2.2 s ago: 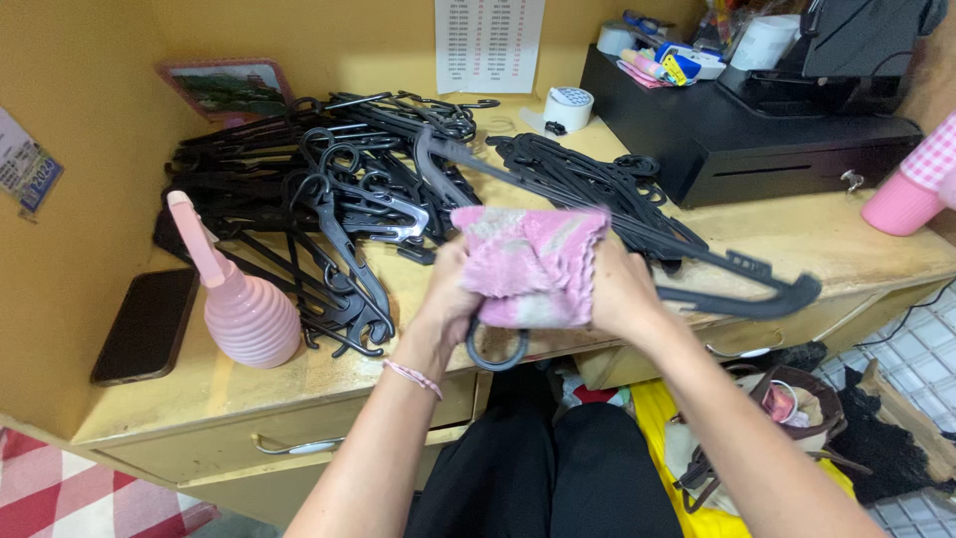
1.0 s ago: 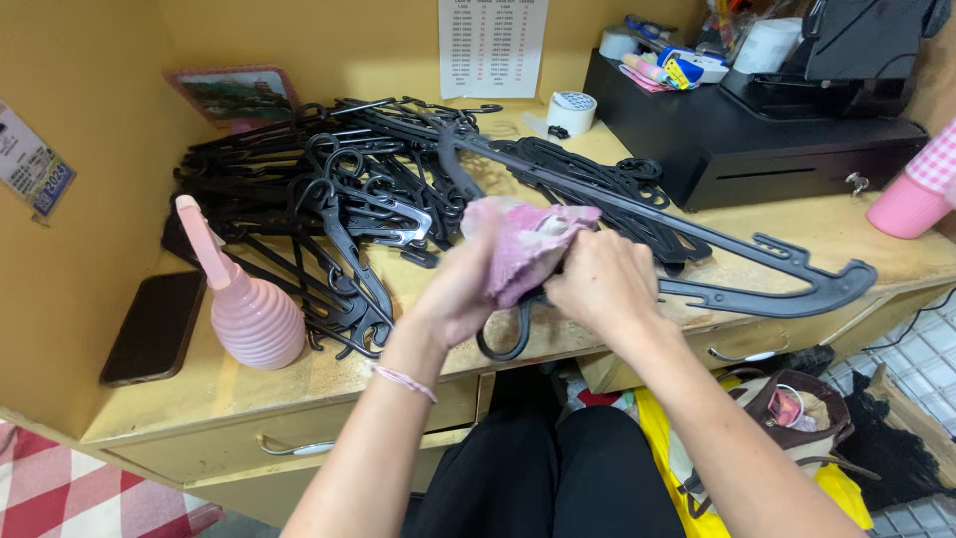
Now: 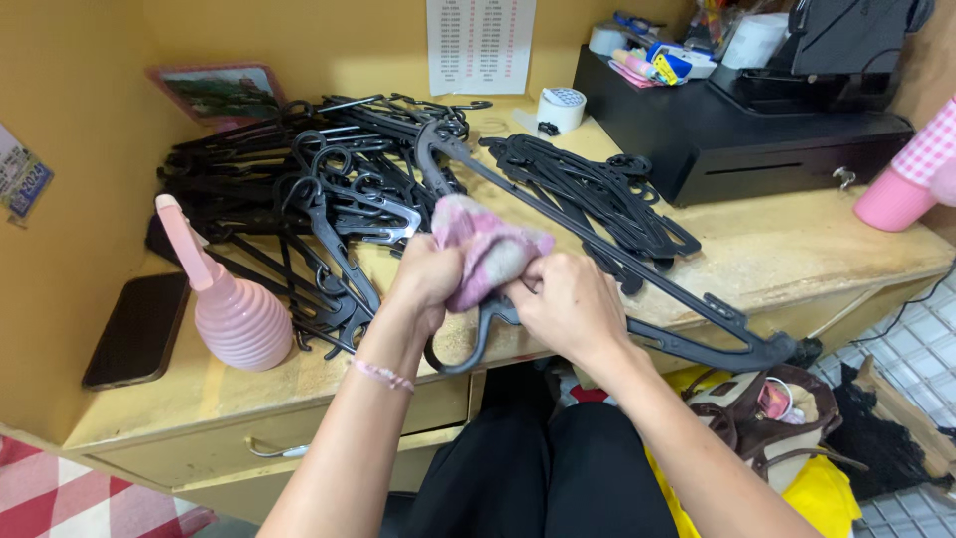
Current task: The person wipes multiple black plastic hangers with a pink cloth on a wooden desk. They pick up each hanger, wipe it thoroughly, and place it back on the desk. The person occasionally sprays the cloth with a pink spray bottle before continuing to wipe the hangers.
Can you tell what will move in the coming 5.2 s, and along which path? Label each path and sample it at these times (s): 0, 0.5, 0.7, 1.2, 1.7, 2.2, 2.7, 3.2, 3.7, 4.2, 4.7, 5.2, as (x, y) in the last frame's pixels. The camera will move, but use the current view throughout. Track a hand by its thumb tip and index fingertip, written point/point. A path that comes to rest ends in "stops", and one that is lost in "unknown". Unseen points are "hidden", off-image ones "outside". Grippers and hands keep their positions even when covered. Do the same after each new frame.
pink cloth with grey spots: (490, 251) (423, 212) (430, 226) (422, 279) (432, 222) (441, 203) (437, 202) (470, 210) (437, 208) (431, 197) (438, 271) (481, 313)
black plastic hanger with triangular cutouts: (550, 273) (548, 276) (545, 266) (548, 239) (579, 296) (578, 314) (602, 292) (575, 299) (582, 290) (578, 296) (603, 192) (632, 140)
left hand: (478, 241)/(487, 242) (390, 221)/(411, 194) (418, 229)/(444, 223) (436, 257)/(465, 253) (428, 211)/(433, 199) (430, 203)/(440, 211) (407, 190)/(415, 205) (440, 205)/(447, 227) (405, 206)/(421, 230) (399, 186)/(404, 204) (406, 260)/(417, 253) (448, 289)/(467, 288)
right hand: (503, 279)/(522, 293) (498, 278)/(527, 297) (496, 281)/(528, 293) (506, 264)/(526, 260) (498, 291)/(518, 295) (492, 282)/(502, 298) (506, 290)/(517, 301) (491, 256)/(489, 272) (482, 266)/(489, 277) (477, 266)/(484, 278) (521, 248)/(522, 243) (530, 189)/(534, 209)

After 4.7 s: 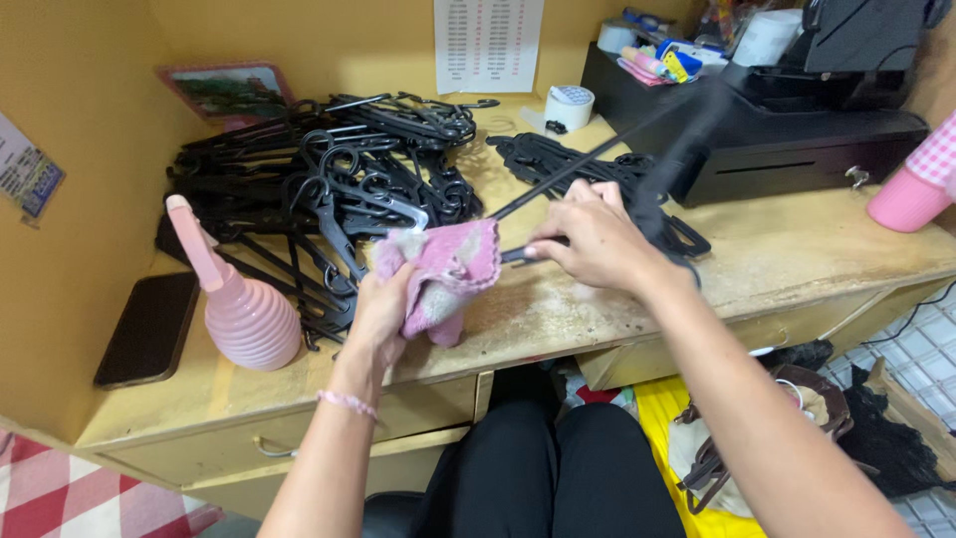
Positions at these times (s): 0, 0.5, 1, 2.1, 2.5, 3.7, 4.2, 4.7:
pink cloth with grey spots: (445, 272) (488, 314) (463, 288) (476, 282) (474, 304) (476, 245) (407, 249) (464, 237)
black plastic hanger with triangular cutouts: (612, 194) (641, 144) (592, 139) (592, 208) (607, 167) (611, 131) (569, 206) (573, 331)
left hand: (414, 261)/(425, 254) (455, 290)/(474, 290) (457, 270)/(501, 265) (475, 272)/(441, 302) (491, 280)/(474, 262) (425, 202)/(468, 214) (313, 241)/(397, 206) (424, 218)/(445, 212)
right hand: (529, 250)/(530, 245) (538, 191)/(542, 211) (583, 164)/(571, 194) (602, 226)/(587, 257) (626, 190)/(604, 220) (631, 153)/(583, 196) (549, 230)/(564, 254) (542, 208)/(513, 231)

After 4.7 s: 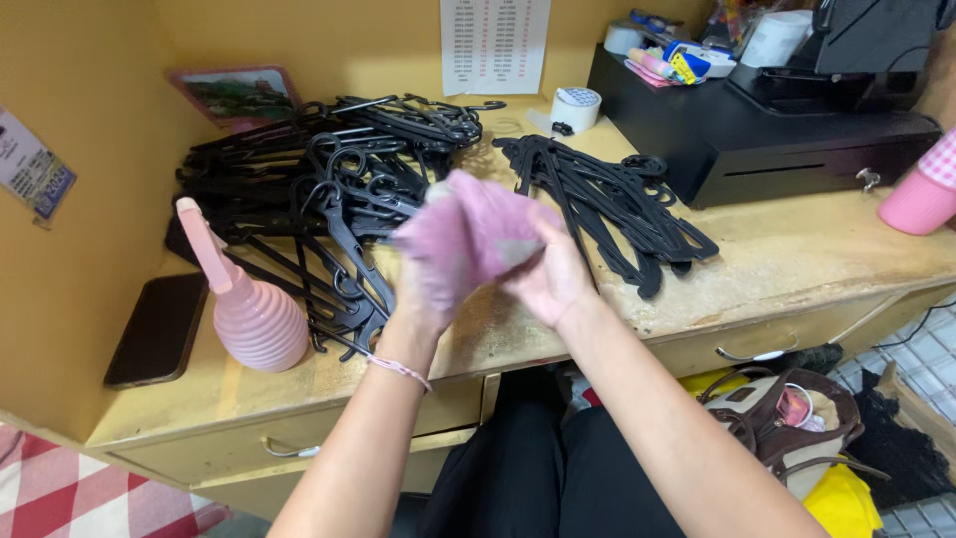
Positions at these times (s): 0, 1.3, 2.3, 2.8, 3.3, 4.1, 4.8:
pink cloth with grey spots: (471, 236) (518, 239) (514, 247) (496, 264) (430, 306) (387, 225) (462, 239)
black plastic hanger with triangular cutouts: (556, 217) (556, 217) (556, 217) (556, 217) (526, 243) (564, 237) (511, 260)
pink ribbed spray bottle: (251, 308) (403, 341) (249, 297) (243, 303) stops
left hand: (431, 217)/(453, 211) (444, 320)/(446, 269) (254, 261)/(187, 239) (410, 246)/(403, 252) (413, 249)/(424, 252) (379, 183)/(374, 164) (476, 190)/(465, 194)
right hand: (549, 207)/(520, 230) (534, 239)/(537, 197) (532, 235)/(530, 197) (527, 248)/(516, 211) (524, 289)/(547, 270) (566, 274)/(569, 256) (524, 217)/(536, 179)

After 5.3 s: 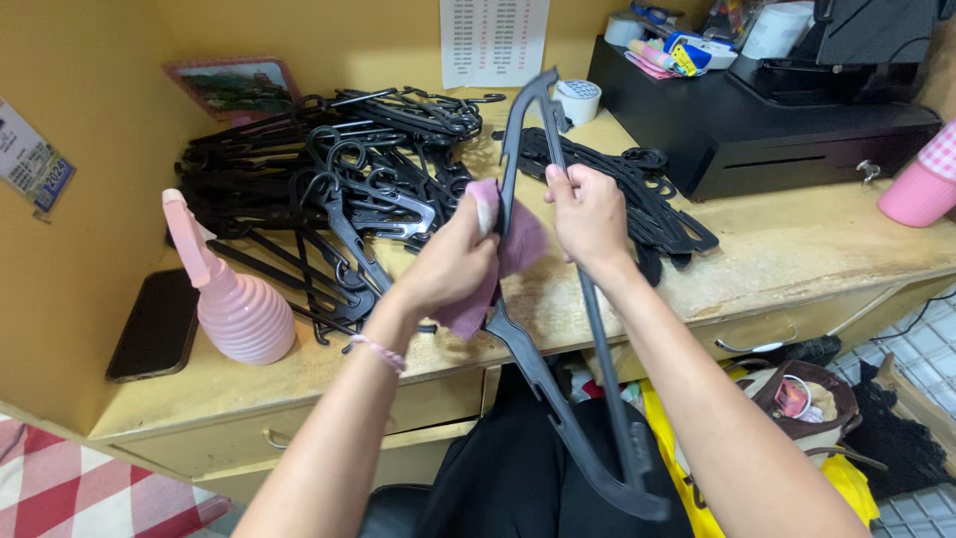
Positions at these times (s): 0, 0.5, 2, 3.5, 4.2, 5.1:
pink cloth with grey spots: (487, 254) (407, 196) (480, 197) (480, 247) (499, 314) (414, 247)
black plastic hanger with triangular cutouts: (530, 299) (544, 284) (517, 347) (574, 255) (602, 252) (558, 184)
left hand: (492, 223)/(493, 204) (378, 171)/(406, 153) (470, 148)/(482, 162) (488, 205)/(465, 224) (521, 276)/(513, 282) (461, 204)/(472, 201)
right hand: (547, 168)/(548, 202) (573, 141)/(570, 187) (528, 211)/(513, 243) (618, 113)/(614, 163) (598, 110)/(608, 152) (681, 84)/(644, 129)

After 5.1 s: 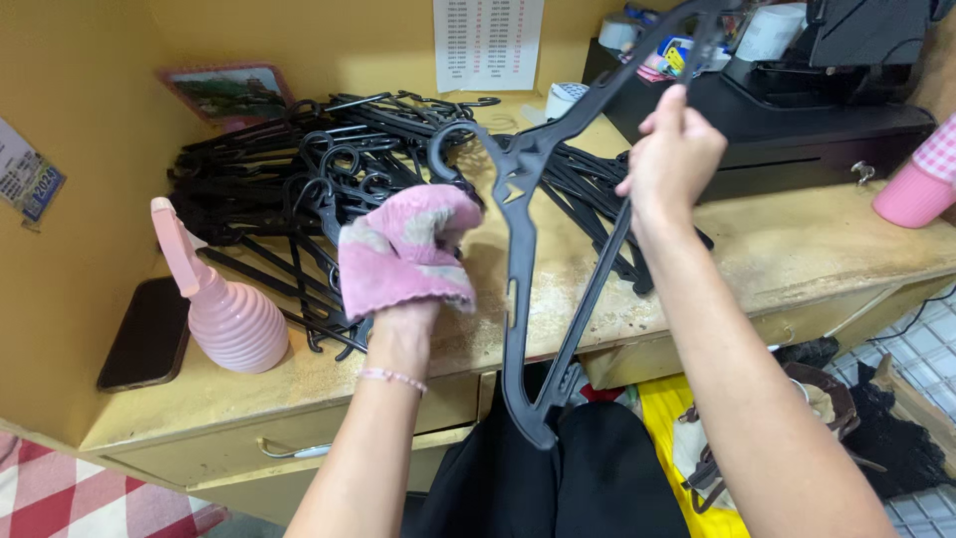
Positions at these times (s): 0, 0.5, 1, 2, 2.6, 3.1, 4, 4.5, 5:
pink cloth with grey spots: (408, 251) (506, 251) (501, 260) (493, 278) (499, 326) (433, 262) (450, 261) (359, 197) (444, 220)
black plastic hanger with triangular cutouts: (553, 187) (552, 206) (554, 208) (547, 204) (595, 188) (562, 197) (623, 275) (623, 277) (580, 306)
left hand: (455, 208)/(466, 205) (496, 192)/(498, 197) (508, 221)/(503, 207) (491, 218)/(499, 237) (511, 281)/(514, 279) (469, 240)/(436, 257) (474, 268)/(446, 237) (352, 158)/(371, 158) (428, 189)/(443, 198)
right hand: (676, 84)/(638, 130) (633, 116)/(610, 170) (646, 127)/(619, 178) (646, 129)/(616, 174) (733, 129)/(687, 158) (610, 169)/(647, 131) (515, 262)/(524, 239) (546, 219)/(552, 206) (517, 214)/(537, 209)

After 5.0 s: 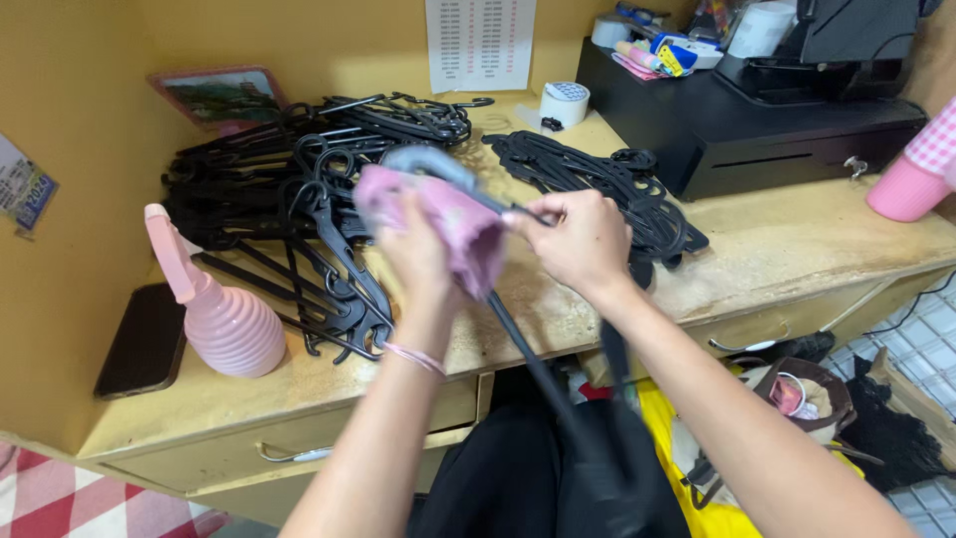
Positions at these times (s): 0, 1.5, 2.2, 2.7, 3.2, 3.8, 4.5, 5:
pink cloth with grey spots: (438, 224) (510, 272) (483, 282) (499, 290) (487, 291) (502, 247) (493, 289) (500, 280)
black plastic hanger with triangular cutouts: (575, 306) (511, 184) (544, 142) (575, 139) (608, 183) (599, 186) stops
left hand: (420, 194)/(436, 202) (497, 249)/(495, 254) (454, 238)/(481, 242) (473, 246)/(501, 261) (439, 229)/(495, 256) (459, 264)/(473, 234) (403, 238)/(395, 236) (352, 261)/(317, 253)
right hand: (509, 216)/(529, 211) (515, 173)/(546, 122) (565, 202)/(547, 217) (603, 171)/(591, 188) (643, 182)/(662, 184) (542, 179)/(526, 152) (500, 224)/(495, 193) (379, 281)/(380, 273)

